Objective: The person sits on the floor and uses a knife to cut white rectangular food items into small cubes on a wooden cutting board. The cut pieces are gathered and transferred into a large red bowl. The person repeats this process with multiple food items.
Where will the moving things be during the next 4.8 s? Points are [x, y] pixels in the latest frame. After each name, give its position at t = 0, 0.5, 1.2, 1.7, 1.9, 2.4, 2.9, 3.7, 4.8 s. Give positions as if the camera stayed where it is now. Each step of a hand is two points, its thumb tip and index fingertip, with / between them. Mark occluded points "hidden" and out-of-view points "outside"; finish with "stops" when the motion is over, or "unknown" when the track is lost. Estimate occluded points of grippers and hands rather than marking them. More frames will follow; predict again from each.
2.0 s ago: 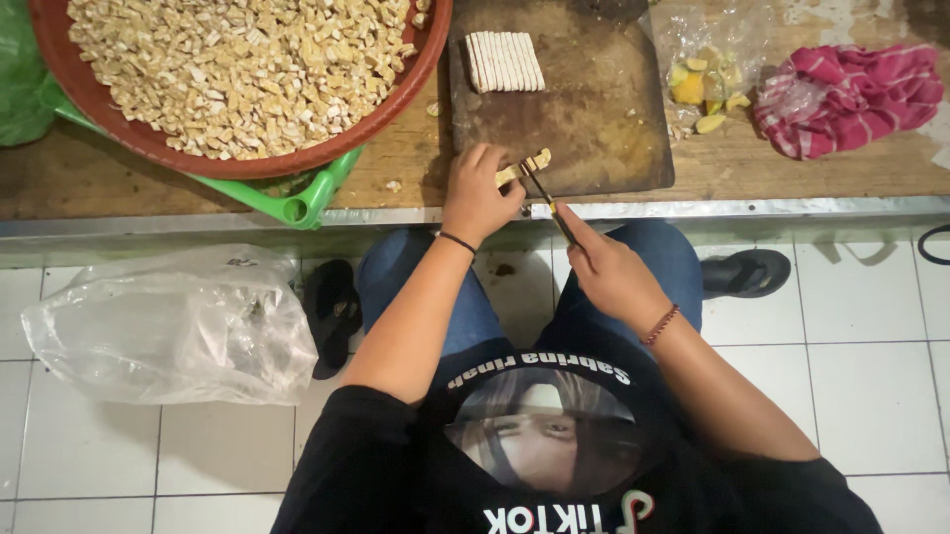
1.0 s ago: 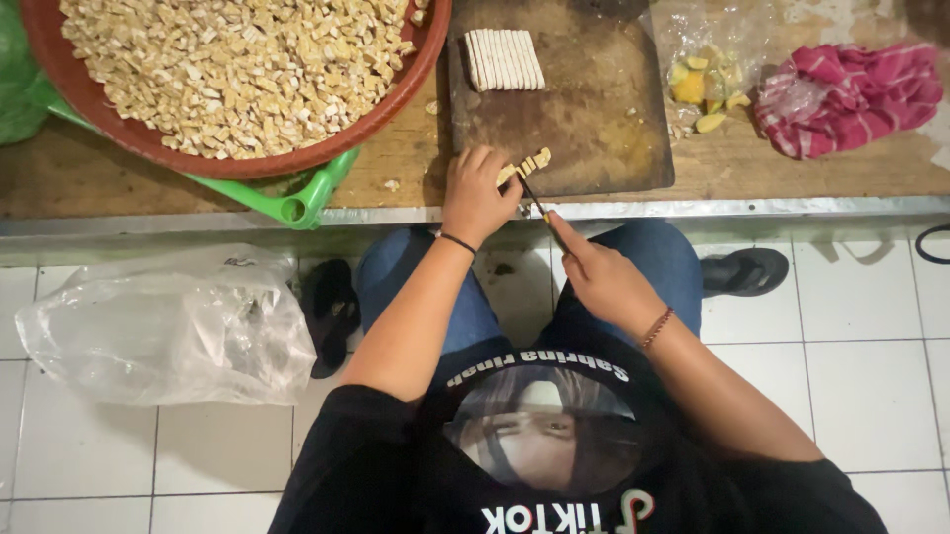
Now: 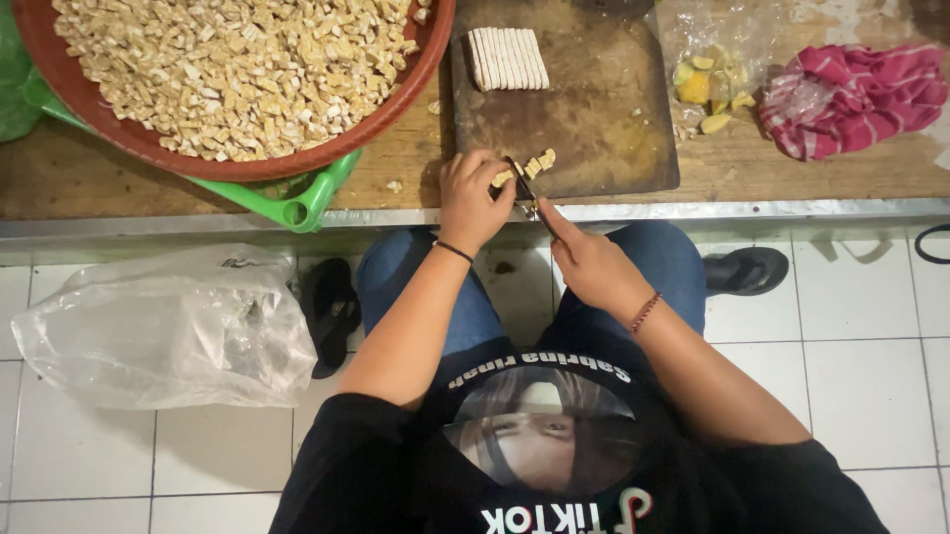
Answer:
right hand: [557, 245]/[544, 199] [571, 253]/[559, 206] [550, 253]/[539, 204] [563, 254]/[552, 205] [553, 255]/[542, 206] [548, 250]/[535, 204] [564, 255]/[552, 207] [546, 255]/[535, 207] [541, 255]/[529, 206]

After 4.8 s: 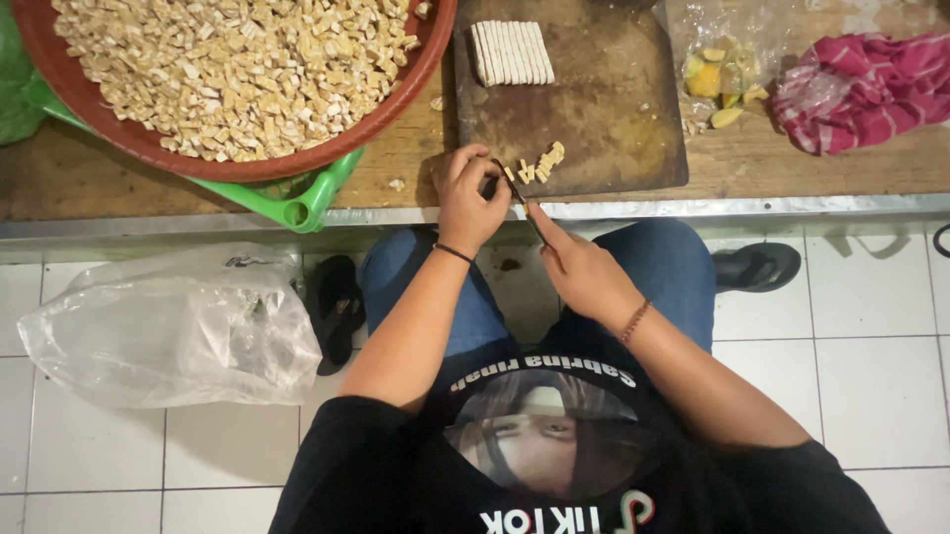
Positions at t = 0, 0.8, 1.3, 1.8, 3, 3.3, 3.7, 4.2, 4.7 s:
yellow and black utility knife: [524, 205] [559, 196] [587, 186] [596, 176] stops
handful of diced tempeh: [542, 163] [542, 163] [544, 156] [547, 130] outside hidden hidden hidden hidden
small tempeh bits: hidden hidden hidden hidden [509, 139] [509, 139] [505, 139] [267, 18] hidden
left hand: [501, 183]/[494, 177] [513, 186]/[493, 144] [538, 174]/[535, 135] [534, 139]/[527, 119] outside [437, 107]/[419, 71] [507, 144]/[503, 137] [289, 16]/outside [488, 142]/[484, 137]
right hand: [546, 253]/[534, 202] [575, 238]/[571, 190] [596, 224]/[607, 176] [597, 213]/[612, 165] [598, 206]/[613, 157] stops

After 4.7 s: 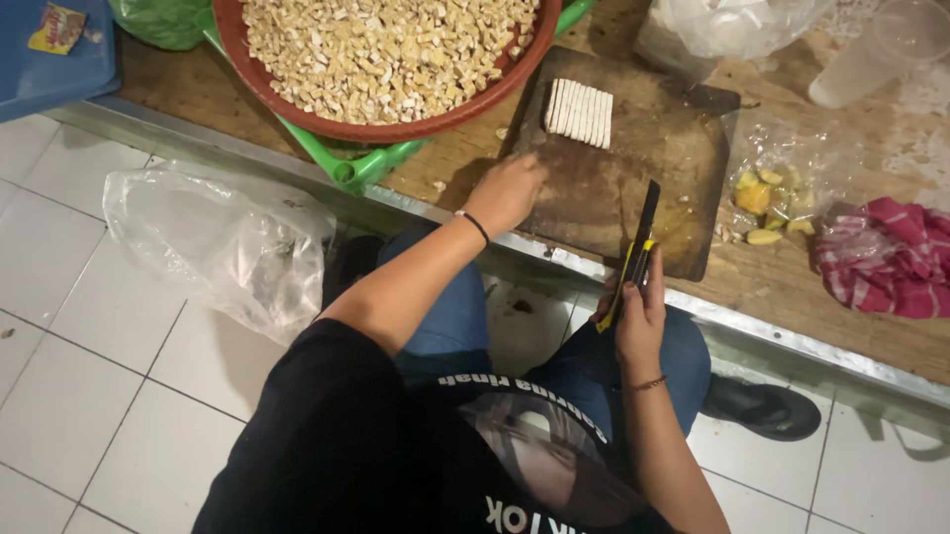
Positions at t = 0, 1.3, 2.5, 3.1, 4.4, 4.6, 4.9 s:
yellow and black utility knife: [637, 252] [625, 260] [592, 272] [588, 264] [584, 263] [583, 263] [597, 275]
tempeh strip: [552, 105] [541, 101] [565, 222] stops
left hand: [543, 188]/[542, 183] [534, 107]/[530, 113] [569, 226]/[570, 217] [574, 235]/[572, 229] [571, 231]/[568, 225] [571, 229]/[567, 225] [572, 228]/[571, 216]
right hand: [626, 287]/[660, 247] [615, 293]/[644, 256] [590, 318]/[601, 272] [588, 312]/[597, 263] [586, 309]/[593, 261] [588, 310]/[594, 262] [598, 325]/[606, 276]

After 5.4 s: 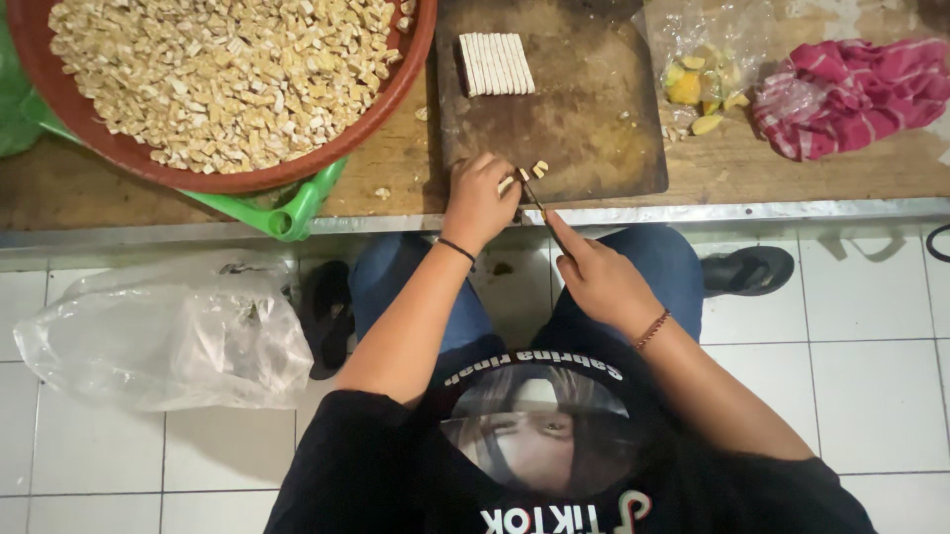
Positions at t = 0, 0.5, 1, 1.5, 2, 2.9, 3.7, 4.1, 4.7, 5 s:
left hand: [515, 181]/[510, 178] [517, 179]/[513, 174] [513, 181]/[509, 168] [515, 183]/[511, 174] [512, 183]/[505, 156] [510, 180]/[507, 167] [507, 182]/[504, 173] [508, 182]/[503, 168] [503, 184]/[499, 179] [504, 184]/[500, 177]

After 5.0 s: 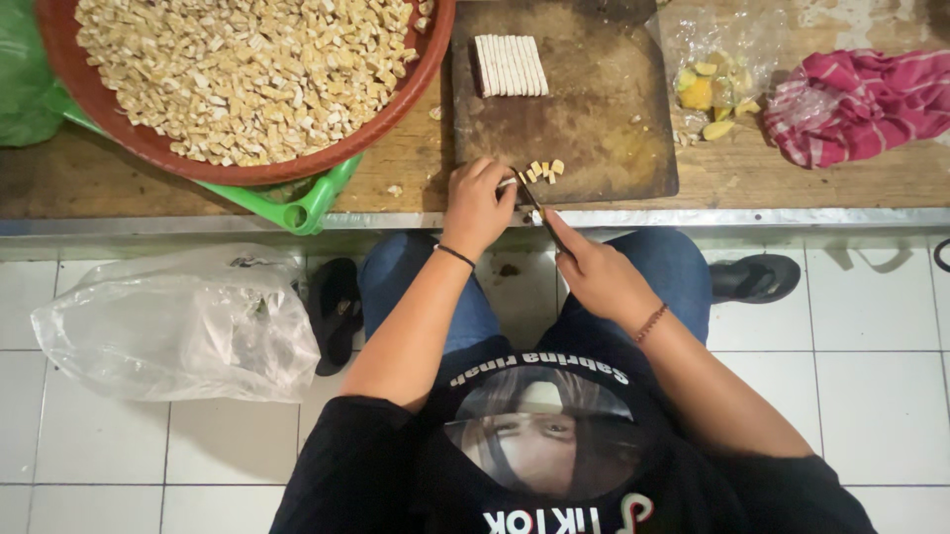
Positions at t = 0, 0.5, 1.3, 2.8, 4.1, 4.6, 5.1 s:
yellow and black utility knife: [542, 212] [547, 213] [535, 213] [545, 216] [563, 197] [606, 157] [627, 104]
left hand: [513, 185]/[509, 179] [510, 188]/[502, 175] [507, 192]/[506, 186] [506, 187]/[501, 183] [523, 189]/[508, 152] [546, 174]/[545, 157] [544, 150]/[540, 140]
right hand: [561, 257]/[549, 208] [565, 259]/[556, 207] [556, 260]/[545, 209] [565, 260]/[554, 211] [585, 244]/[574, 195] [616, 201]/[621, 145] [622, 132]/[646, 89]

